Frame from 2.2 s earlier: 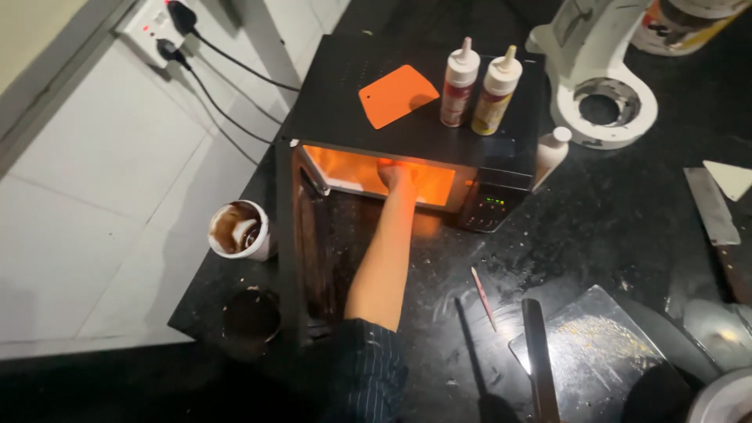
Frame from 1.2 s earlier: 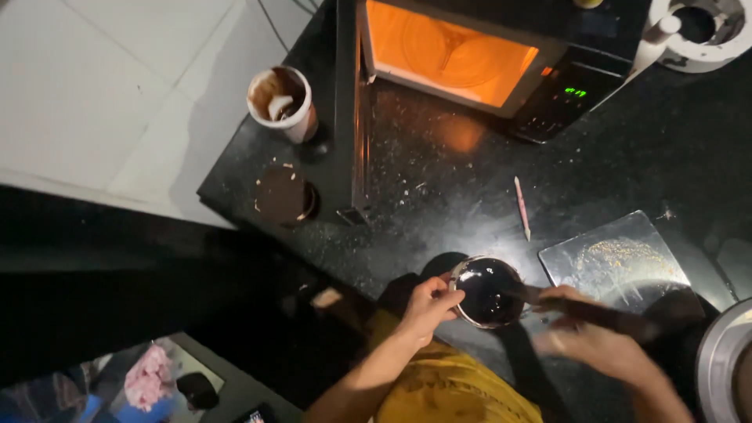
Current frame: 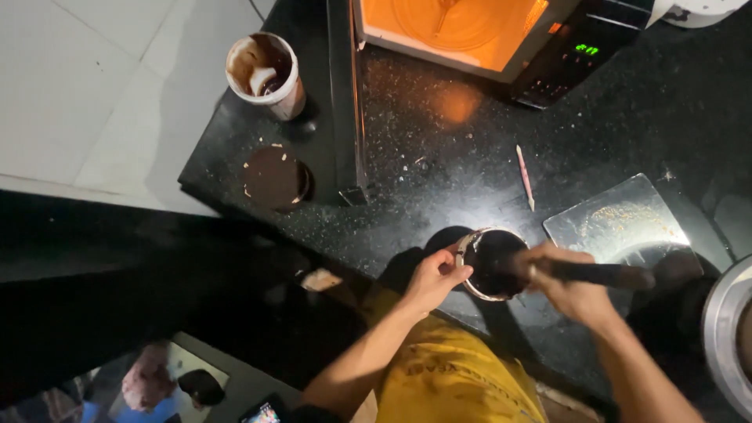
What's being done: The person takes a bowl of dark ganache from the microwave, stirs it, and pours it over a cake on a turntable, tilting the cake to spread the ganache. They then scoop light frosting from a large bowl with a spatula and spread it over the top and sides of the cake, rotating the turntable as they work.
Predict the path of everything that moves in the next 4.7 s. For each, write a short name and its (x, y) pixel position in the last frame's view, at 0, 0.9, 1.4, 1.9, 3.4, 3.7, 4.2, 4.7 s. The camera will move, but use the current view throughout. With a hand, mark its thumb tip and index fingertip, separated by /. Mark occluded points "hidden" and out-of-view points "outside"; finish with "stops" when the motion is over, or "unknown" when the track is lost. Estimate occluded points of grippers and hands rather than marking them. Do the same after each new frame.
white tub of dark ganache: (493, 263) (489, 258) (488, 256) stops
long metal palette knife with dark handle: (564, 270) (558, 263) (559, 259) (561, 253) (575, 309) (519, 323) (528, 315) (532, 330)
left hand: (469, 271)/(456, 272) (465, 266)/(454, 269) (463, 265)/(450, 266) (459, 262)/(446, 263) (455, 258)/(442, 261) (460, 258)/(448, 261) (459, 260)/(452, 261) (461, 268)/(457, 260)
right hand: (527, 268)/(522, 263) (525, 263)/(519, 254) (521, 263)/(515, 253) (531, 260)/(521, 247) (555, 307)/(535, 280) (546, 373)/(535, 342) (538, 365)/(528, 324) (551, 362)/(539, 351)

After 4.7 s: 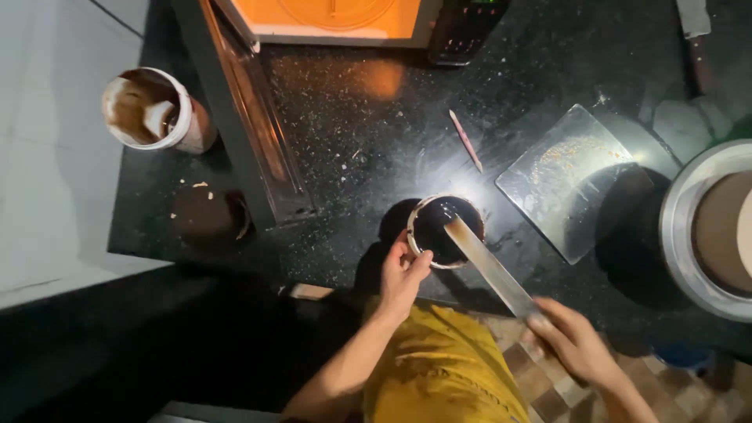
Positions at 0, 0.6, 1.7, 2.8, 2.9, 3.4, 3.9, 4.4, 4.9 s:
white tub of dark ganache: (447, 231) (568, 304) outside outside outside outside outside outside (686, 83)
long metal palette knife with dark handle: (511, 294) (603, 369) outside outside outside outside outside outside outside
left hand: (428, 255)/(423, 247) (489, 288)/(484, 291) outside outside outside outside outside outside (632, 95)/(617, 103)
right hand: (535, 321)/(522, 312) (623, 414)/(628, 384) outside outside outside outside outside outside outside

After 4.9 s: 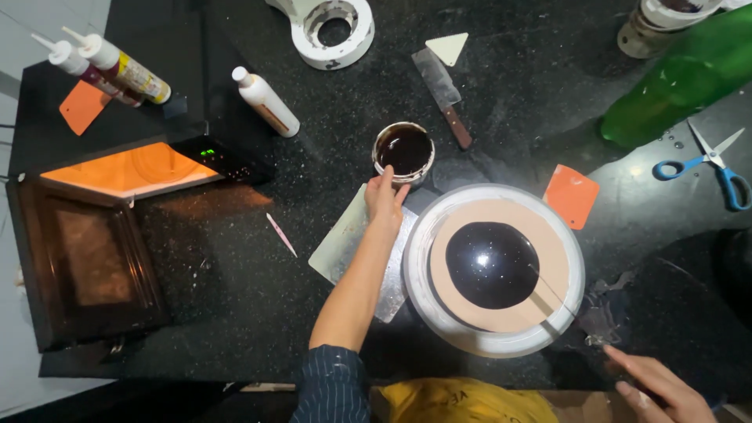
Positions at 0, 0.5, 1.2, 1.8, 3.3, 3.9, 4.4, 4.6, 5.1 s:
long metal palette knife with dark handle: (587, 333) (574, 324) (554, 321) (544, 322) (543, 327) stops
left hand: (388, 168)/(388, 174) (416, 286)/(425, 276) (435, 329)/(443, 327) (450, 345)/(456, 345) (451, 344)/(456, 346) (433, 325)/(443, 329) (443, 337)/(452, 339) (444, 337)/(452, 339) (433, 329)/(442, 333)
right hand: (617, 387)/(610, 352) (602, 392)/(600, 346) (577, 373)/(574, 336) (571, 375)/(564, 337) (574, 380)/(563, 341) stops

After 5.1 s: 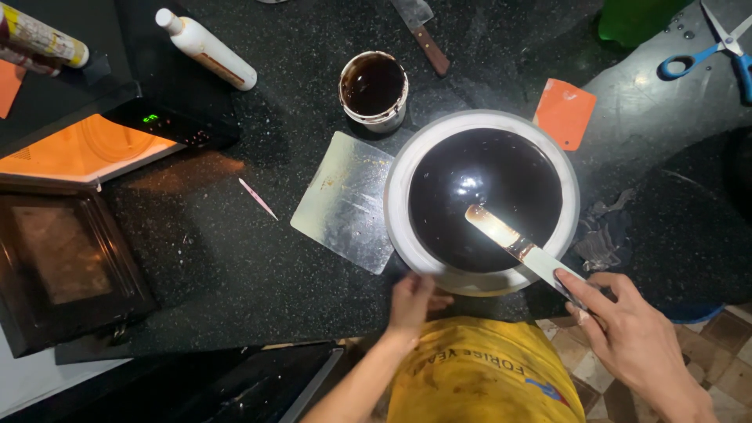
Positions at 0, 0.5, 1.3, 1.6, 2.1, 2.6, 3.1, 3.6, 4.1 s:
white tub of dark ganache: (374, 90) (374, 90) (374, 90) (374, 90) (374, 90) (374, 90) (374, 90) (353, 103) (396, 353)
long metal palette knife with dark handle: (538, 260) (536, 259) (536, 263) (536, 265) (533, 269) (553, 306) (596, 285) (641, 321) (710, 350)
left hand: (426, 273)/(436, 276) (449, 289)/(457, 294) (451, 289)/(460, 299) (424, 272)/(439, 281) (447, 288)/(459, 287) (422, 265)/(433, 268) (329, 114)/(339, 128) (337, 112)/(343, 117) (331, 342)/(333, 346)
right hand: (573, 312)/(560, 270) (570, 312)/(558, 269) (569, 317)/(555, 272) (568, 316)/(556, 274) (568, 321)/(554, 276) (570, 322)/(553, 292) (602, 313)/(579, 286) (643, 350)/(624, 319) (731, 364)/(700, 334)

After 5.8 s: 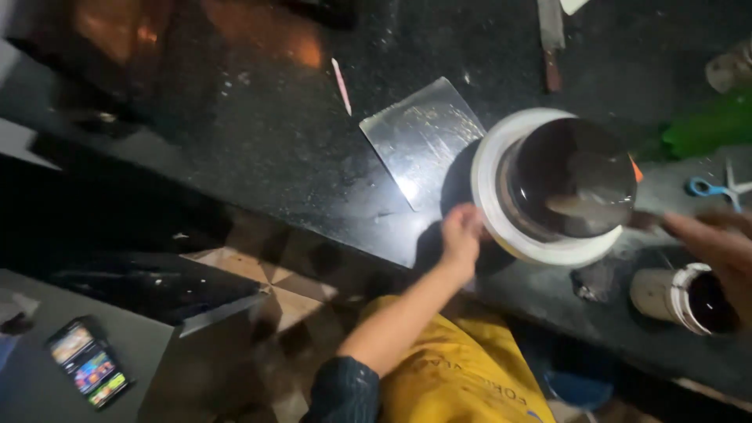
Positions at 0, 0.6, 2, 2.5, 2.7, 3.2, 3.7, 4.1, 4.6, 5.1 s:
long metal palette knife with dark handle: (640, 220) (621, 184) (621, 185) (700, 291) (719, 317) (683, 393) (670, 369) (600, 220) (566, 169) (576, 179)
round frosted cake: (568, 179) (562, 174) (566, 168) (570, 180) (574, 182) (570, 179) (568, 179) (563, 176) (554, 163) (560, 167)
left hand: (480, 214)/(480, 210) (485, 229)/(490, 233) (491, 232)/(494, 233) (478, 227)/(482, 236) (478, 228)/(485, 236) (483, 235)/(490, 243) (493, 241)/(496, 242) (492, 238)/(498, 237) (490, 231)/(493, 232) (489, 225)/(488, 228)
right hand: (722, 235)/(688, 201) (614, 244)/(579, 216) (620, 233)/(590, 204) unknown

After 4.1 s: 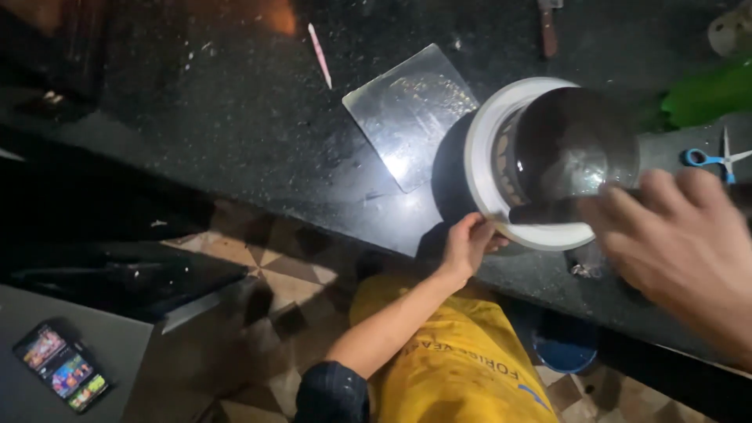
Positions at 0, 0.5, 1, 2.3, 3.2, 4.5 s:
long metal palette knife with dark handle: (611, 206) (577, 151) (587, 161) (595, 172) (602, 170) (600, 177)
round frosted cake: (566, 155) (559, 141) (564, 146) (569, 144) stops
left hand: (490, 221)/(496, 220) (488, 214)/(491, 214) (487, 208)/(485, 210) (483, 199)/(482, 208) (473, 195)/(473, 198) (485, 210)/(483, 215)
right hand: (635, 237)/(594, 199) (565, 188)/(570, 161) (559, 199)/(575, 183) (564, 199)/(579, 184) (573, 204)/(590, 193) (571, 207)/(584, 191)

